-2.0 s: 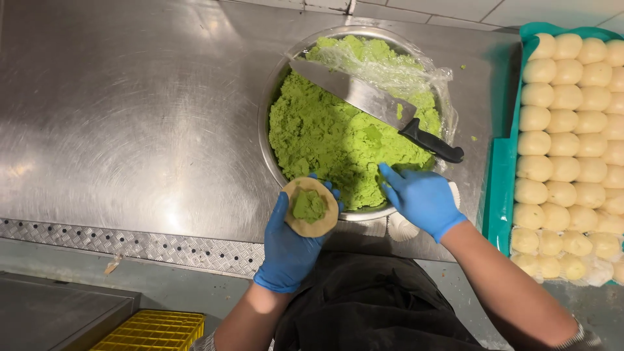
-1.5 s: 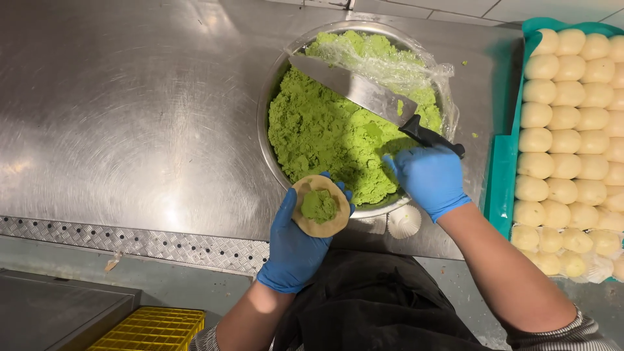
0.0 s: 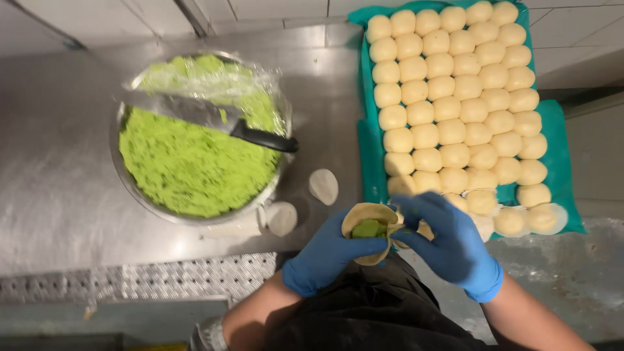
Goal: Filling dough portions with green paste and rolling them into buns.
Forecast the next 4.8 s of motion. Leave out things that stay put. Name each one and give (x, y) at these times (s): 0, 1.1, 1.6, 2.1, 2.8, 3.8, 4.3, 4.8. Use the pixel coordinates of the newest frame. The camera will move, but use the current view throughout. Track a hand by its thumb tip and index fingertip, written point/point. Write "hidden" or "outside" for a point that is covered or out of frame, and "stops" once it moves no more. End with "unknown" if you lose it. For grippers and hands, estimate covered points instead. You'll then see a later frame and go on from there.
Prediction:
dough bun with green filling: (371, 233) (435, 233) (447, 260) (450, 253) (448, 239) (468, 263) (455, 251) (468, 253)
left hand: (379, 238)/(387, 216) (451, 233)/(459, 207) (463, 255)/(473, 234) (470, 251)/(479, 229) (462, 243)/(472, 213) (477, 258)/(489, 237) (459, 248)/(476, 229) (479, 252)/(484, 220)
right hand: (397, 241)/(394, 213) (458, 229)/(451, 216) (466, 266)/(465, 230) (465, 264)/(478, 255) (472, 251)/(472, 238) (470, 275)/(469, 238) (468, 267)/(469, 255) (477, 262)/(480, 255)

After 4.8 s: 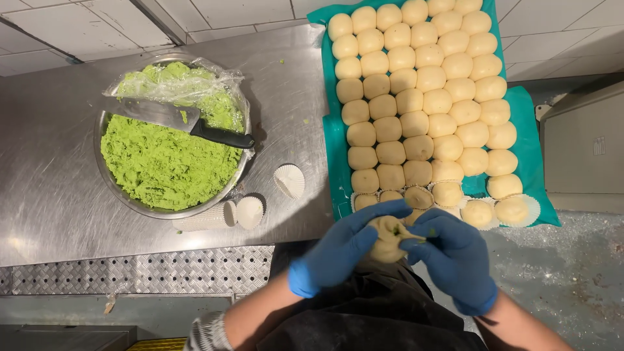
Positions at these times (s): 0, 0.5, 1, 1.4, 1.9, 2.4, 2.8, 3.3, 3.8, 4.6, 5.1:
dough bun with green filling: (388, 239) (374, 257) (373, 263) (382, 245) (389, 237) (347, 212) (378, 249) (379, 256) (379, 256) (352, 223) (371, 233)
left hand: (381, 236)/(401, 206) (355, 208)/(396, 219) (358, 219)/(408, 214) (343, 209)/(394, 188) (380, 240)/(393, 194) (362, 208)/(375, 210) (337, 203)/(379, 187) (352, 218)/(404, 206) (352, 208)/(411, 219) (344, 200)/(371, 201) (347, 205)/(392, 186)
right hand: (405, 248)/(409, 242) (383, 283)/(390, 264) (378, 270)/(385, 260) (396, 225)/(396, 224) (393, 231)/(404, 231) (486, 224)/(449, 209) (380, 253)/(388, 246) (378, 272)/(392, 261) (381, 279)/(396, 261) (456, 221)/(435, 199) (364, 278)/(370, 244)

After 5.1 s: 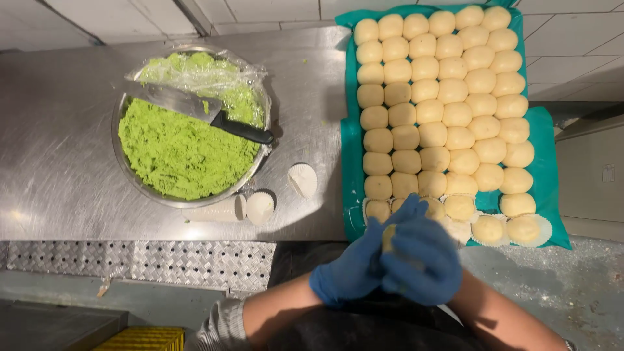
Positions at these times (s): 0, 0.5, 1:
left hand: (369, 209)/(413, 194) (311, 200)/(386, 167) (297, 197)/(381, 168)
right hand: (379, 283)/(389, 250) (350, 293)/(340, 262) (335, 275)/(331, 242)

